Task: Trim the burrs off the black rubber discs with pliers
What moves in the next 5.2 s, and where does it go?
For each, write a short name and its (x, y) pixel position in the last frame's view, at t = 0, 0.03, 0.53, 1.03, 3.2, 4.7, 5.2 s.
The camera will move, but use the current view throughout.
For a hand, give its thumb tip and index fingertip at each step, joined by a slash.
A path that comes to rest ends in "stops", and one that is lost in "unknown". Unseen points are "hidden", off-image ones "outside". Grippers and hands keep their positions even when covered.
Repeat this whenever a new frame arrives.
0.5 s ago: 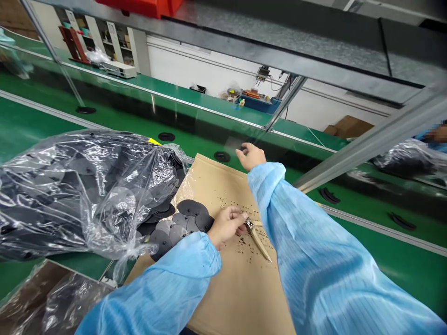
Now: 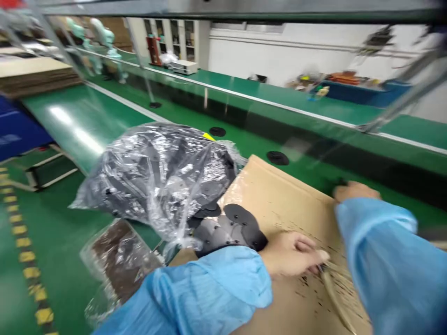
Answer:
pliers with cream handles: (334, 296) (334, 296) (330, 282) (326, 271) hidden (351, 293) (328, 291)
curved black rubber piece: (341, 184) (340, 187) (313, 250) (307, 244) (310, 252) (315, 255) (312, 266)
left hand: (321, 253)/(309, 244) (314, 247)/(301, 237) (257, 212)/(251, 207) (296, 228)/(294, 221) (317, 249)/(324, 245) (303, 235)/(302, 230) (306, 246)/(316, 252)

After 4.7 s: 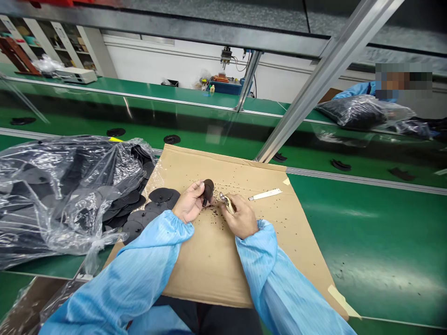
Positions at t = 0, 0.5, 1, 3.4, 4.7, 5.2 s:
pliers with cream handles: (228, 203) (218, 209) (217, 210) hidden (231, 195) (231, 195)
curved black rubber piece: (207, 192) (205, 199) (204, 200) hidden (202, 184) (205, 183)
black rubber disc: (163, 196) (163, 196) (163, 196) (195, 181) (209, 226) hidden
left hand: (204, 185)/(205, 182) (207, 191)/(212, 191) (208, 193)/(214, 192) unknown
right hand: (224, 204)/(223, 198) (216, 212)/(212, 202) (215, 213)/(210, 204) (196, 190)/(196, 186) (210, 209)/(212, 207) unknown

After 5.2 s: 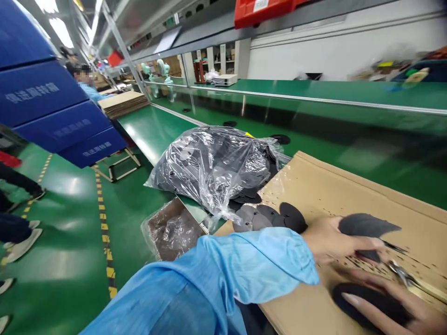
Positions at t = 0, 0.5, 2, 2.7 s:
curved black rubber piece: (380, 240) (386, 242) (401, 266) (409, 271)
black rubber disc: hidden hidden (421, 292) (409, 274)

